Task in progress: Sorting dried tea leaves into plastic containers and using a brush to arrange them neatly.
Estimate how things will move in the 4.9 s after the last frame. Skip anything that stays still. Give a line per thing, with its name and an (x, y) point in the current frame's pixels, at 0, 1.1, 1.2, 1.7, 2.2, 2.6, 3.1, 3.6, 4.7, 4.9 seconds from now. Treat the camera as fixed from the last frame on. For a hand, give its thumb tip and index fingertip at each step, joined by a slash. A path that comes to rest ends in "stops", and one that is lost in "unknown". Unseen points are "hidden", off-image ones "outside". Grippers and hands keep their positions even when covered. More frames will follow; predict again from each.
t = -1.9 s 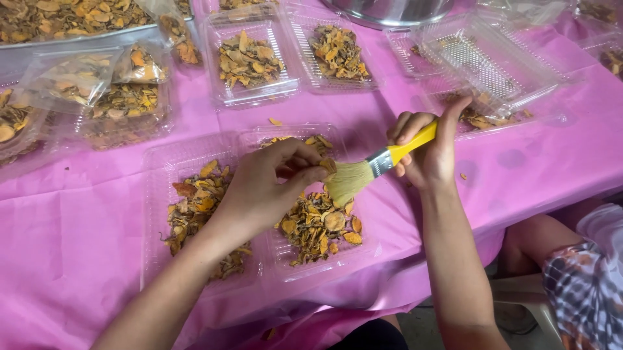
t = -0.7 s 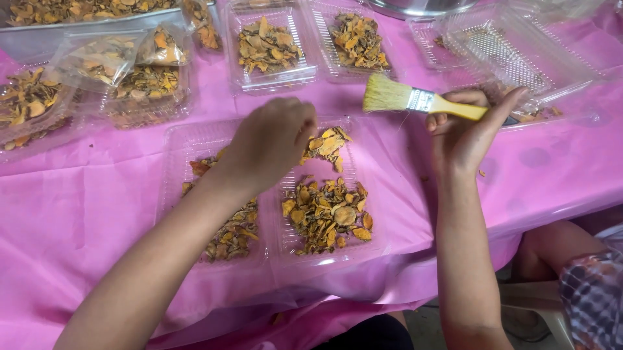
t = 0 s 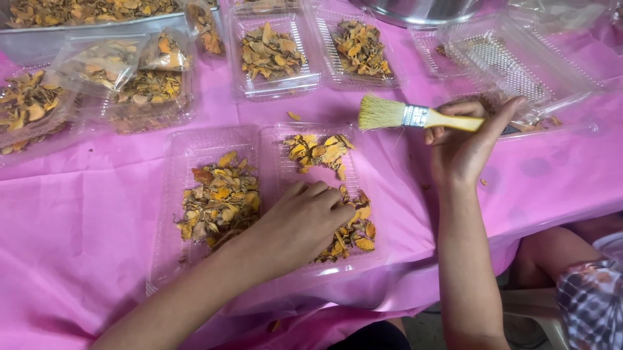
yellow-handled paintbrush: (431, 119) (426, 123) (425, 123) (413, 148) (406, 146) (397, 162) (392, 162) (387, 167) (391, 141) (388, 130)
dried yellow-brown slice: hidden hidden hidden hidden (325, 187) (314, 174) (315, 177) (313, 175) (314, 157) (316, 135)
left hand: (327, 226)/(339, 225) (329, 225)/(339, 218) (330, 229)/(337, 218) (326, 195)/(337, 186) (327, 196)/(329, 178) (316, 182)/(316, 166) (314, 187)/(317, 170) (311, 185)/(314, 169) (316, 167)/(323, 157) (318, 141)/(321, 134)
right hand: (516, 102)/(450, 118) (514, 101)/(445, 118) (513, 102)/(443, 120) (489, 101)/(423, 138) (445, 125)/(420, 133) (433, 130)/(411, 150) (437, 121)/(406, 149) (432, 132)/(398, 157) (436, 109)/(400, 126) (434, 101)/(399, 118)

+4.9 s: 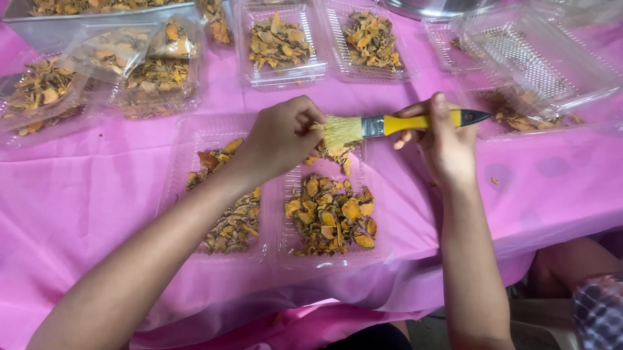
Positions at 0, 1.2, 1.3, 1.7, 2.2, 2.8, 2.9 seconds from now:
yellow-handled paintbrush: (391, 124) (406, 151) (393, 155) (393, 146) (397, 149) (389, 156) (390, 152)
left hand: (319, 134)/(323, 127) (328, 204)/(334, 202) (329, 212)/(340, 200) (340, 223)/(339, 199) (343, 223)/(343, 206) (346, 238)/(344, 201) (350, 239)/(349, 197)
right hand: (440, 95)/(404, 113) (455, 100)/(421, 138) (429, 108)/(405, 141) (433, 103)/(405, 133) (444, 100)/(411, 134) (424, 108)/(399, 140) (426, 107)/(400, 137)

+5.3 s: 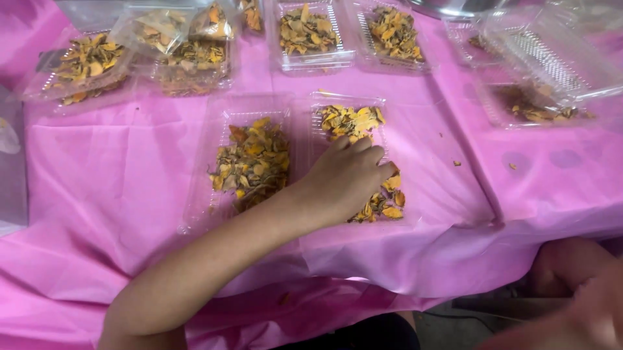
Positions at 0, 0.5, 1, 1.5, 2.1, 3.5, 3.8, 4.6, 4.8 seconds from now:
yellow-handled paintbrush: hidden (435, 179) (444, 159) (459, 163) (452, 184) (476, 196) (472, 199) (463, 195) (454, 203)
dried tan slice: hidden hidden (359, 120) (361, 120) (374, 141) (326, 115) stops
left hand: (376, 185)/(384, 176) (356, 138)/(359, 125) (358, 139)/(363, 115) (355, 140)/(360, 117) (367, 154)/(368, 143) (343, 219)/(351, 199) (330, 195)/(350, 196) (369, 166)/(374, 161) (363, 160)/(369, 155)
right hand: outside (500, 167)/(467, 177) (498, 176)/(472, 167) (523, 184)/(481, 176) (512, 173)/(471, 184) (528, 195)/(498, 196) (521, 196)/(490, 199) (515, 225)/(478, 217) (522, 229)/(482, 218)

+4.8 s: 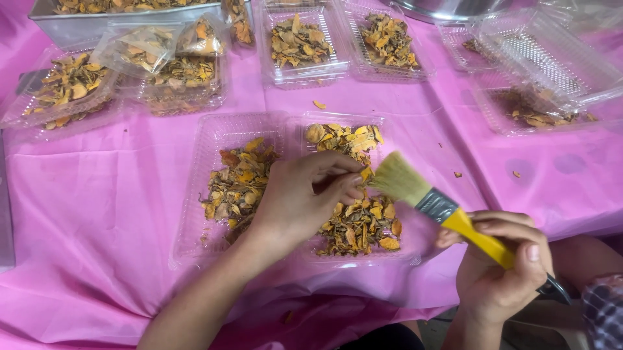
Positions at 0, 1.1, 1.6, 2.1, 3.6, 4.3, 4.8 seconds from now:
yellow-handled paintbrush: (456, 220) (454, 226) (488, 189) (477, 189) (439, 234) (471, 214) (430, 186)
dried orange slice: (367, 175) (367, 185) (326, 124) hidden hidden hidden hidden
left hand: (357, 179)/(363, 173) (360, 185)/(365, 178) (317, 118)/(322, 128) (353, 222)/(361, 199) (346, 196)/(358, 193) (324, 122)/(299, 152) (327, 251)/(328, 235)
right hand: (530, 249)/(486, 235) (537, 219)/(473, 228) (556, 210)/(514, 201) (548, 207)/(501, 199) (535, 238)/(462, 240) (560, 232)/(494, 220) (488, 193)/(450, 183)

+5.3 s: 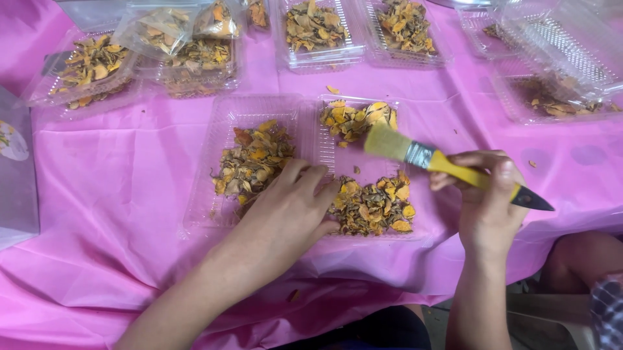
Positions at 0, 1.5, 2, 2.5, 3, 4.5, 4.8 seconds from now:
yellow-handled paintbrush: (438, 162) (557, 201) (530, 207) (511, 206) (494, 209) stops
dried orange slice: hidden hidden hidden (402, 193) (394, 171) (390, 168) (389, 175)
left hand: (338, 230)/(329, 196) (391, 256)/(393, 178) (399, 194)/(405, 183) (401, 201)/(399, 191) (402, 178)/(403, 173) (395, 178)/(396, 172) (395, 184)/(392, 177)
right hand: (503, 166)/(459, 160) outside/(584, 208) outside/(554, 216) (599, 209)/(533, 211) (584, 222)/(514, 216) (597, 226)/(509, 222) (584, 198)/(512, 213)

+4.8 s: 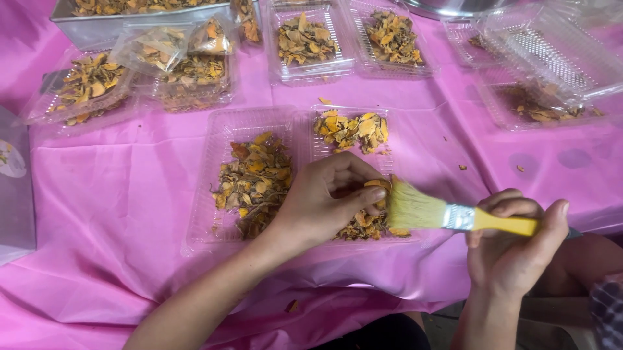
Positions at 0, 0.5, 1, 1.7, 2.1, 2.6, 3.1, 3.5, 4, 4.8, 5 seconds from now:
yellow-handled paintbrush: (479, 220) (498, 183) (484, 188) (480, 196) (477, 195) (468, 200) (441, 194) (438, 205) (442, 198) (434, 188) (498, 168)
dried orange slice: (377, 186) (342, 111) hidden hidden hidden hidden hidden hidden hidden hidden hidden
dried orange slice: hidden hidden hidden hidden hidden (347, 169) (341, 161) (340, 162) (345, 175) (335, 157) (333, 132)
left hand: (383, 194)/(379, 187) (340, 114)/(338, 96) (330, 108)/(340, 117) (337, 195)/(337, 202) (343, 220)/(352, 208) (358, 177)/(359, 177) (351, 170)/(353, 166) (351, 173)/(353, 175) (355, 191)/(349, 175) (344, 171)/(341, 158) (339, 141)/(338, 137)
right hand: (563, 204)/(496, 220) (572, 194)/(523, 193) (556, 194)/(509, 196) (553, 198)/(502, 204) (548, 197)/(499, 203) (554, 205)/(492, 206) (519, 209)/(463, 200) (516, 199)/(458, 205) (518, 188)/(462, 199) (515, 175)/(457, 187) (580, 180)/(526, 175)

